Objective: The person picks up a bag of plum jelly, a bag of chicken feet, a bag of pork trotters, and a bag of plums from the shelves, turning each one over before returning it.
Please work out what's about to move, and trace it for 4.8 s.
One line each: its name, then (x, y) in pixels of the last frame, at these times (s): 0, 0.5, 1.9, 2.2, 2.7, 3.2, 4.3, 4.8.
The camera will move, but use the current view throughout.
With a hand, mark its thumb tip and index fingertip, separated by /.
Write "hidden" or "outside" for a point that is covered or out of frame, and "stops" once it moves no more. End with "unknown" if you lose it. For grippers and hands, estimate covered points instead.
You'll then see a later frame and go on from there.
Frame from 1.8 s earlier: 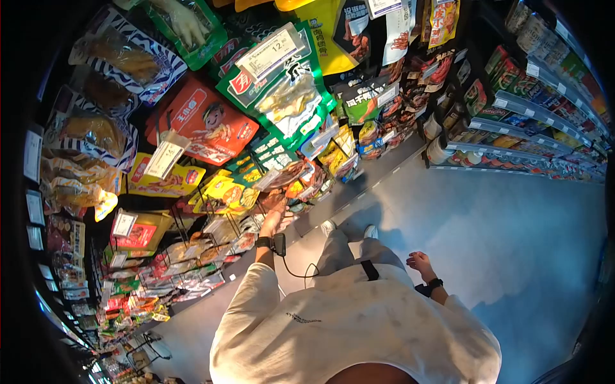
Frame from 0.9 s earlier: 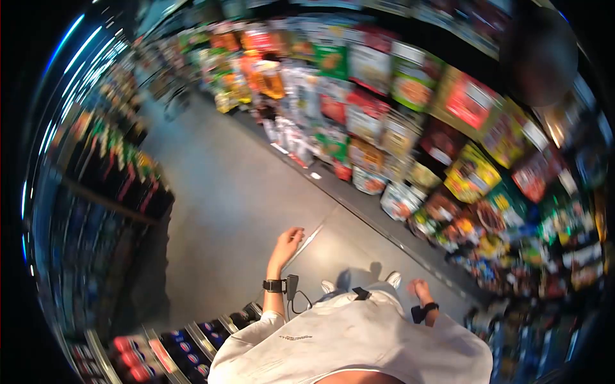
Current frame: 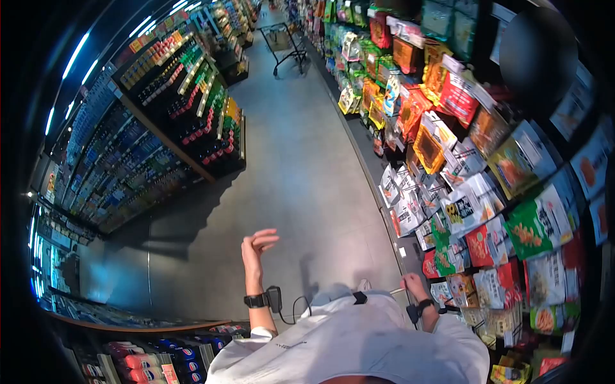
left hand: (252, 234)/(275, 236) (227, 125)/(237, 115) (253, 45)/(256, 45) (262, 34)/(264, 34) (267, 22)/(269, 22) (273, 18)/(276, 16) (271, 17)/(271, 18) (278, 29)/(279, 31)
right hand: (405, 275)/(402, 278) (367, 178)/(365, 182) (307, 30)/(304, 31) (297, 19)/(294, 19) (293, 18)/(292, 17) (279, 16)/(278, 17) (289, 15)/(287, 16) (290, 19)/(288, 20)

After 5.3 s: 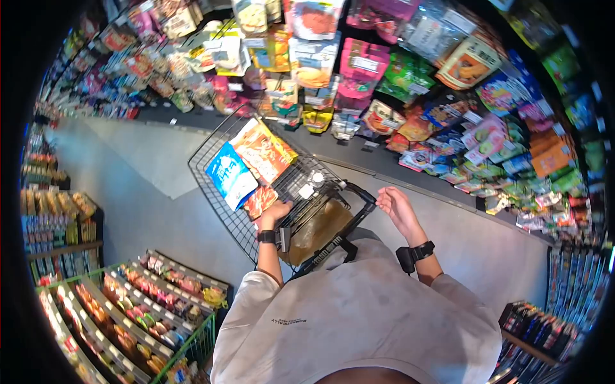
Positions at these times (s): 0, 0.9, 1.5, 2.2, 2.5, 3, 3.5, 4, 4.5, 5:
purple and blue plum jelly bag: (321, 226) (447, 241) (503, 293) (527, 293) (538, 298) (546, 292) (558, 287) (562, 290) (564, 286) (569, 284)
left hand: (292, 201)/(281, 208) (439, 251)/(451, 241) (515, 290)/(516, 296) (536, 271)/(538, 265) (542, 287)/(539, 286) (551, 287)/(549, 286) (564, 277)/(557, 278) (564, 288)/(561, 288) (567, 285)/(566, 283) (571, 281)/(569, 281)
right hand: (389, 188)/(381, 191) (451, 259)/(446, 256) (494, 302)/(498, 292) (525, 296)/(523, 296) (535, 300)/(533, 299) (544, 296)/(542, 294) (557, 289)/(556, 288) (560, 293)/(559, 292) (563, 289)/(561, 287) (569, 285)/(568, 284)

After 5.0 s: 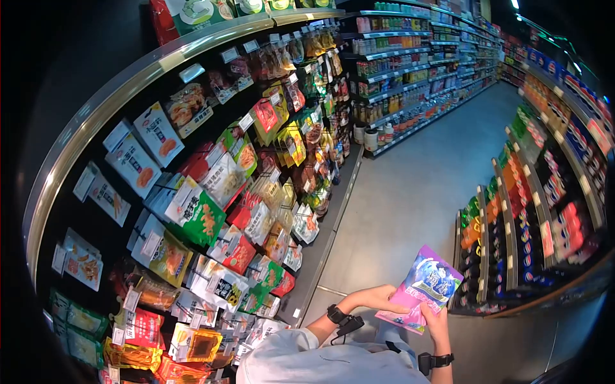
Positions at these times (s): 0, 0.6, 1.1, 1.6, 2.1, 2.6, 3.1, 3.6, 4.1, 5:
purple and blue plum jelly bag: (423, 289) (438, 174) (403, 122) (376, 111) (376, 106) (382, 130) (404, 184) (377, 263) (317, 336) outside
left hand: (407, 310)/(407, 306) (430, 179)/(427, 183) (398, 127)/(398, 128) (374, 113)/(374, 117) (377, 103)/(376, 111) (390, 130)/(386, 135) (420, 181)/(412, 187) (386, 265)/(383, 272) (322, 345)/(320, 345) outside
right hand: (424, 304)/(423, 298) (438, 187)/(436, 185) (405, 131)/(403, 131) (383, 114)/(381, 118) (384, 107)/(379, 111) (394, 129)/(385, 134) (416, 180)/(408, 191) (384, 251)/(381, 260) (328, 322)/(328, 328) outside

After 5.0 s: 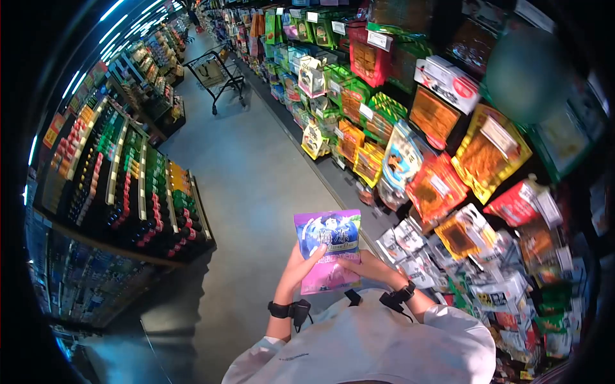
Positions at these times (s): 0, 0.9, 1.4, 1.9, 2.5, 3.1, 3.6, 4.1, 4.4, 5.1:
purple and blue plum jelly bag: (329, 250) (251, 94) (257, 66) (269, 36) (276, 30) (274, 26) (276, 25) (278, 26) (285, 25) (284, 24)
left hand: (323, 246)/(321, 236) (248, 95)/(250, 96) (246, 66)/(254, 69) (256, 30)/(264, 32) (264, 14)/(271, 12) (266, 8)/(270, 7) (267, 9)/(269, 8) (266, 10)/(270, 9) (264, 18)/(268, 16) (267, 30)/(271, 29)
right hand: (340, 264)/(340, 264) (260, 104)/(263, 100) (259, 73)/(263, 71) (272, 45)/(277, 41) (276, 38)/(285, 36) (272, 33)/(280, 32) (275, 30)/(281, 31) (277, 30)/(283, 32) (281, 32)/(290, 32) (283, 31)/(287, 33)

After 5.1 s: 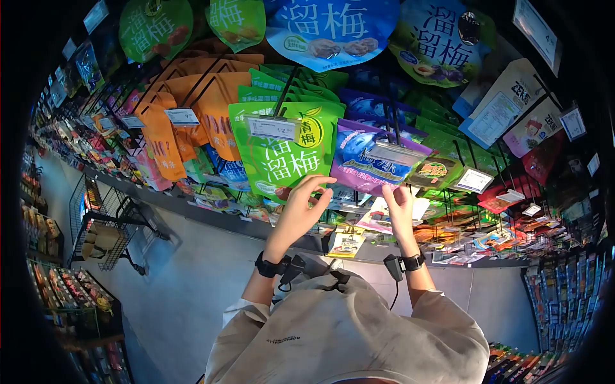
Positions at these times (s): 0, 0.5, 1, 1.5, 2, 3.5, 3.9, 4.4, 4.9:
left hand: (332, 194)/(335, 182) (343, 200)/(345, 188) (323, 219)/(322, 209) (222, 283)/(224, 274) (148, 316)/(151, 311) (48, 213)/(50, 210) (56, 189)/(59, 188) (95, 210)/(97, 212) (88, 190)/(90, 193)
right hand: (386, 185)/(383, 179) (389, 190)/(385, 187) (381, 195)/(383, 182) (372, 211)/(379, 204) (270, 253)/(268, 253) (90, 206)/(91, 209) (98, 196)/(98, 199) (86, 213)/(87, 215) (83, 219)/(84, 221)

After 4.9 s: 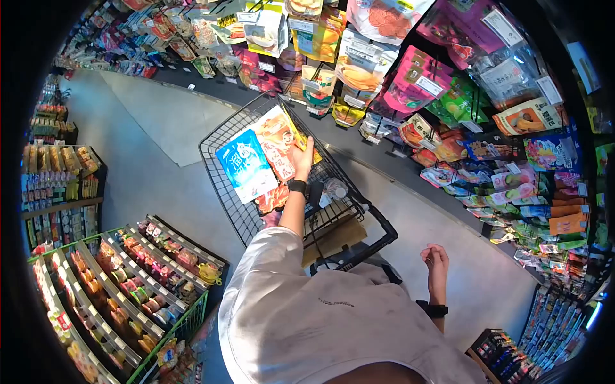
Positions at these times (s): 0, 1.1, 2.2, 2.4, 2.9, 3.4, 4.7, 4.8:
yellow snack bag: (303, 142) (466, 239) (526, 317) (527, 321) (530, 330) (532, 330) (541, 333) (542, 332)
left hand: (309, 138)/(299, 140) (450, 245)/(447, 219) (528, 317)/(528, 314) (529, 320)/(531, 317) (532, 328)/(533, 326) (536, 329)/(537, 328) (544, 331)/(544, 332) (545, 330)/(544, 330)
right hand: (436, 247)/(429, 246) (462, 295)/(459, 292) (513, 327)/(513, 323) (515, 327)/(515, 326) (521, 336)/(520, 336) (525, 333)/(524, 334) (538, 336)/(538, 336) (538, 335)/(538, 335)

